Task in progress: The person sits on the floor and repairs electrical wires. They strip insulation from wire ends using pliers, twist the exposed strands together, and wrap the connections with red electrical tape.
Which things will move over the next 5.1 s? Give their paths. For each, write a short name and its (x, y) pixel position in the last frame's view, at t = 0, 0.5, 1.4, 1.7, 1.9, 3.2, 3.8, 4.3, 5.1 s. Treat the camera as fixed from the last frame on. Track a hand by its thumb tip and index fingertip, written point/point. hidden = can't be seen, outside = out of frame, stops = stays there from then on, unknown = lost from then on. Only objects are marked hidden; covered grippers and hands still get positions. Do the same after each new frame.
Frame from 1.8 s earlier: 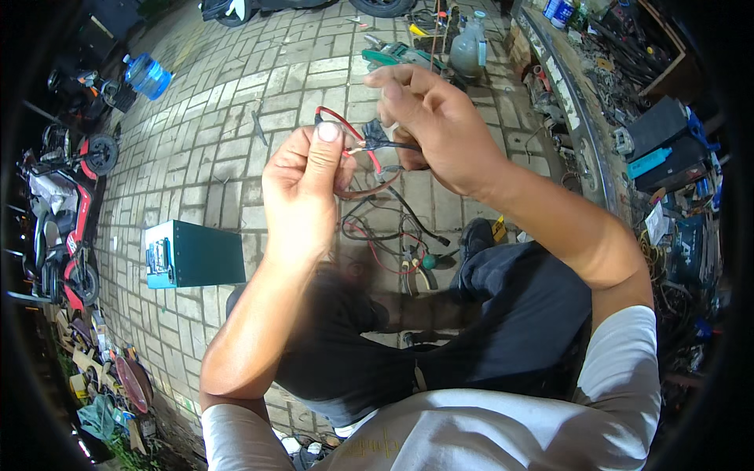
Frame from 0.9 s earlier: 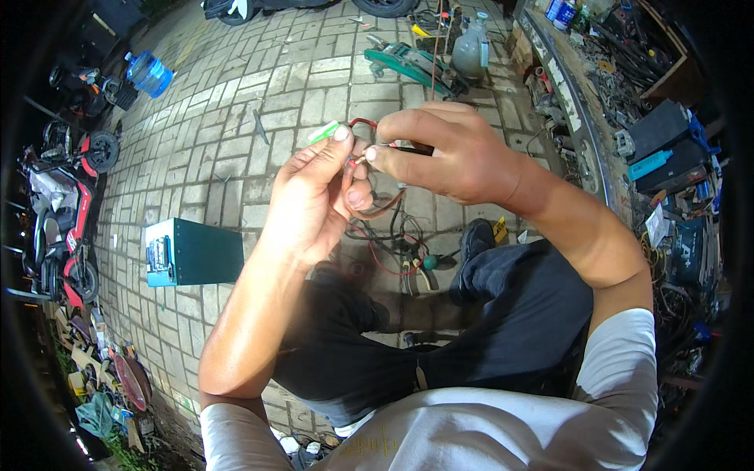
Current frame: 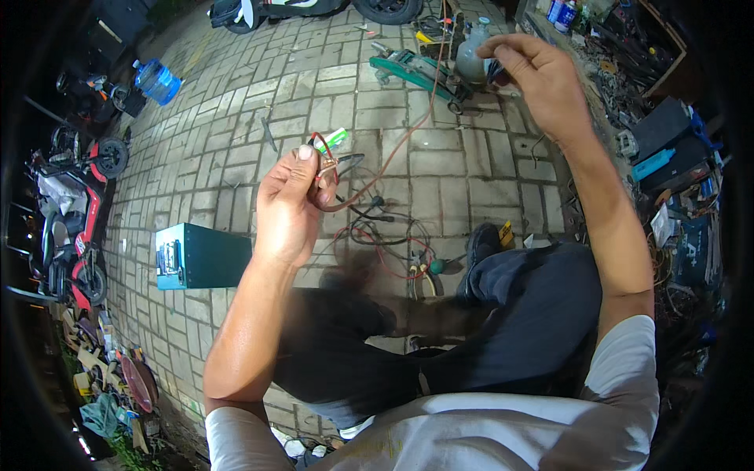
spliced red and black wires with orange cord: (326, 151) (338, 145) (362, 130) (360, 140) (371, 178) (383, 184) (389, 187) (397, 194) (412, 183)
short scrap of black tape: (495, 73) (457, 105) hidden hidden hidden hidden hidden hidden hidden
left hand: (308, 149)/(319, 166) (307, 139)/(327, 156) (358, 151)/(365, 142) (352, 147)/(352, 137) (351, 151)/(358, 157) (362, 170)/(376, 208) (397, 194)/(391, 160) (395, 212)/(390, 235) (378, 193)/(391, 207)
right hand: (499, 48)/(489, 49) (458, 110)/(469, 105) (367, 149)/(362, 154) (358, 144)/(350, 156) (364, 163)/(363, 178) (401, 194)/(403, 183) (398, 181)/(387, 171) (420, 208)/(418, 191) (448, 126)/(428, 129)

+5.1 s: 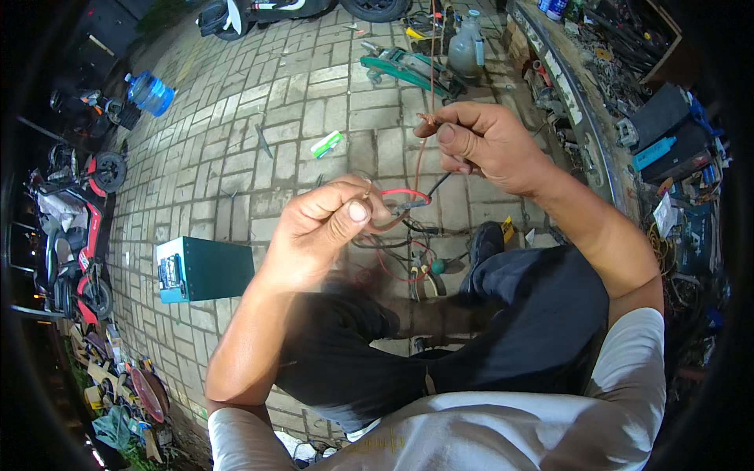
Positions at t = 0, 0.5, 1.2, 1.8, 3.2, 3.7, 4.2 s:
spliced red and black wires with orange cord: (401, 193) (382, 211) (368, 213) (368, 234) (337, 205) (344, 211) (358, 244)
long strip of black tape: hidden hidden (373, 179) (368, 184) (371, 187) (368, 195) (368, 185)
left hand: (364, 208)/(380, 220) (355, 183)/(372, 183) (367, 207)/(369, 188) (351, 197)/(366, 213) (361, 209)/(358, 199) (365, 213)/(363, 203) (357, 209)/(365, 192)
right hand: (436, 131)/(416, 134) (445, 126)/(450, 94) (396, 173)/(390, 166) (386, 174)/(385, 181) (393, 187)/(389, 172) (388, 204)/(379, 184) (386, 178)/(380, 174)

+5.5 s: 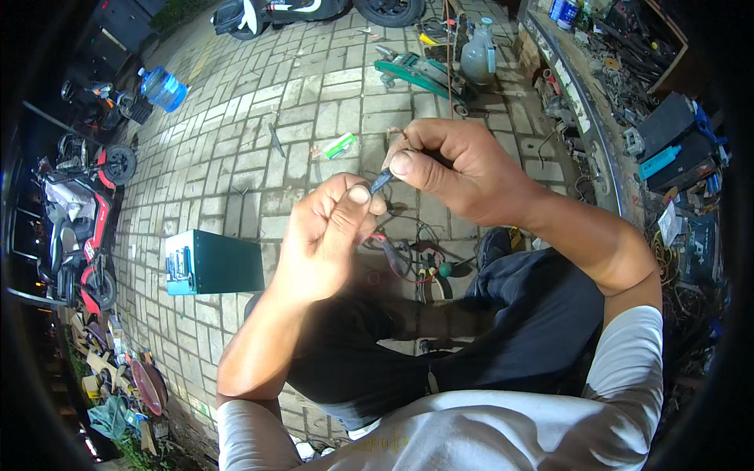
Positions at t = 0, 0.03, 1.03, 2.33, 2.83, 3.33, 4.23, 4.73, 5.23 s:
spliced red and black wires with orange cord: (377, 235) (377, 237) (357, 204) (362, 223) (364, 223) (373, 238) (377, 241) (382, 249) (352, 207)
long strip of black tape: (381, 180) (380, 181) (379, 186) (371, 159) (371, 161) (373, 163) (366, 161) (378, 176) (377, 180)
left hand: (361, 188)/(379, 211) (362, 188)/(380, 212) (375, 199)/(371, 188) (360, 181)/(370, 182) (363, 184)/(368, 193) (373, 192)/(375, 194) (356, 181)/(374, 189) (357, 183)/(385, 203) (371, 196)/(372, 182)
right hand: (396, 166)/(404, 178) (396, 166)/(405, 179) (386, 172)/(399, 189) (399, 140)/(409, 130) (390, 167)/(388, 175) (390, 169)/(396, 182) (382, 170)/(382, 179) (386, 146)/(390, 137) (389, 169)/(400, 184)

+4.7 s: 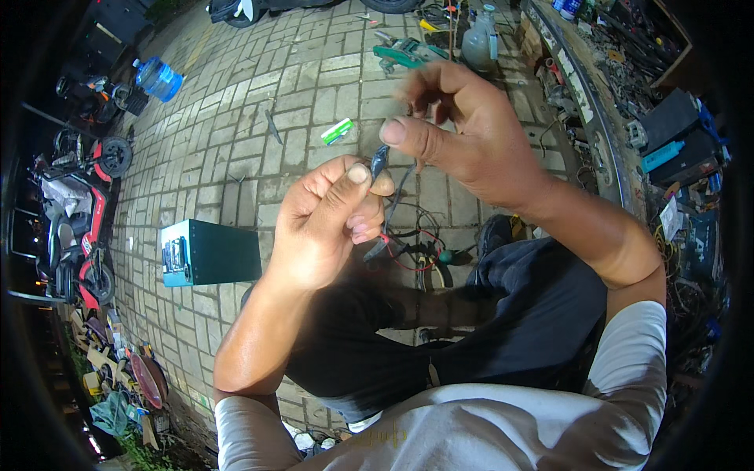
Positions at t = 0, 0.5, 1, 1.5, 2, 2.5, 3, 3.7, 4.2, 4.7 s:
spliced red and black wires with orange cord: (383, 238) (351, 194) (370, 231) (357, 200) (383, 225) (376, 245) (358, 215) (366, 226) (357, 184) (361, 213)
long strip of black tape: (378, 160) (377, 164) (374, 164) (378, 163) (376, 171) (375, 178) (375, 173) (375, 215) (385, 169) (373, 162)
left hand: (356, 168)/(386, 189) (371, 181)/(371, 166) (349, 169)/(367, 174) (352, 174)/(372, 169) (364, 181)/(358, 179) (360, 188)/(358, 186) (347, 169)/(363, 174) (380, 195)/(390, 204) (385, 197)/(372, 162) (348, 149)/(356, 165)
right hand: (387, 128)/(391, 120) (390, 152)/(401, 169) (388, 156)/(387, 168) (394, 153)/(384, 159) (391, 164)/(404, 171) (392, 173)/(395, 177) (394, 169)/(390, 169) (412, 206)/(387, 198) (396, 151)/(409, 176) (404, 166)/(406, 174)

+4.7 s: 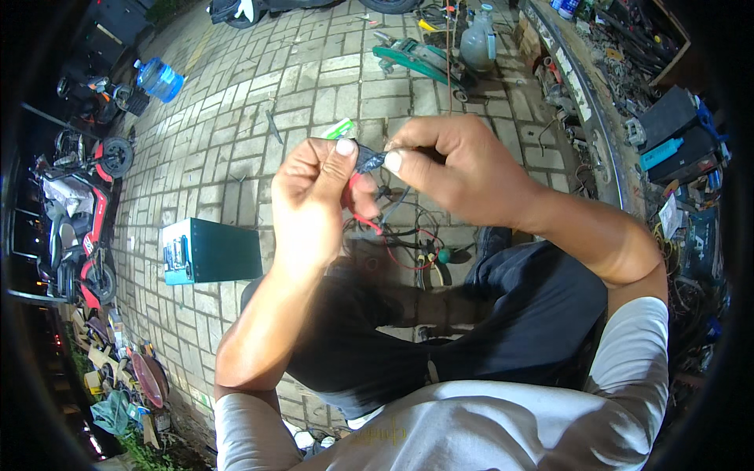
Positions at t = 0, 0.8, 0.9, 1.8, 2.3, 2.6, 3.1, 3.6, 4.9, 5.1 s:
spliced red and black wires with orange cord: (357, 208) (355, 170) (368, 197) (350, 202) (353, 170) (365, 193) (355, 197) (363, 153) (359, 159) (404, 180)
long strip of black tape: (369, 159) (385, 159) (386, 170) (372, 179) (387, 169) (374, 142) (375, 170) (403, 155) (396, 151) (402, 145)
left hand: (344, 146)/(353, 162) (376, 187)/(364, 149) (389, 198)/(380, 156) (366, 172)/(377, 174) (380, 186)/(389, 153) (351, 148)/(348, 141) (376, 159)/(378, 175) (385, 189)/(374, 130) (378, 179)/(357, 131) (382, 176)/(383, 145)
right hand: (399, 162)/(402, 170) (398, 134)/(395, 150) (396, 128)/(398, 145) (390, 163)/(375, 155) (394, 128)/(392, 145) (395, 118)/(408, 150) (394, 162)/(391, 148) (405, 124)/(412, 145) (411, 113)/(411, 143) (419, 104)/(420, 143)

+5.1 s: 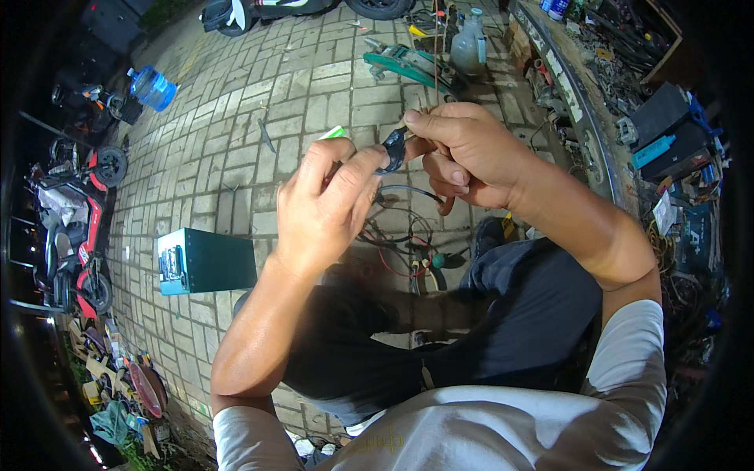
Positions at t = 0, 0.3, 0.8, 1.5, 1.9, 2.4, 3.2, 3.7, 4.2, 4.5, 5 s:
spliced red and black wires with orange cord: (395, 187) (364, 162) (357, 187) (395, 185) (361, 172) (358, 185) (360, 151) (353, 174) (365, 176) (366, 175) (371, 187)
long strip of black tape: (392, 152) (375, 146) (379, 159) (387, 148) (341, 136) (385, 166) (431, 156) (430, 128) (459, 123) (467, 119) (474, 118)
left hand: (374, 183)/(374, 152) (345, 156)/(342, 160) (353, 163)/(360, 169) (369, 165)/(365, 157) (294, 123)/(305, 127) (380, 159)/(382, 175) (356, 161)/(368, 159) (371, 189)/(363, 149) (365, 187)/(363, 170) (350, 169)/(338, 172) (355, 178)/(345, 184)
right hand: (409, 111)/(410, 150) (408, 124)/(410, 147) (384, 140)/(384, 142) (400, 121)/(404, 147) (386, 155)/(394, 154) (382, 144)/(388, 135) (420, 193)/(397, 152) (462, 103)/(453, 104) (475, 107)/(461, 104) (467, 101)/(470, 97) (482, 90)/(471, 84)

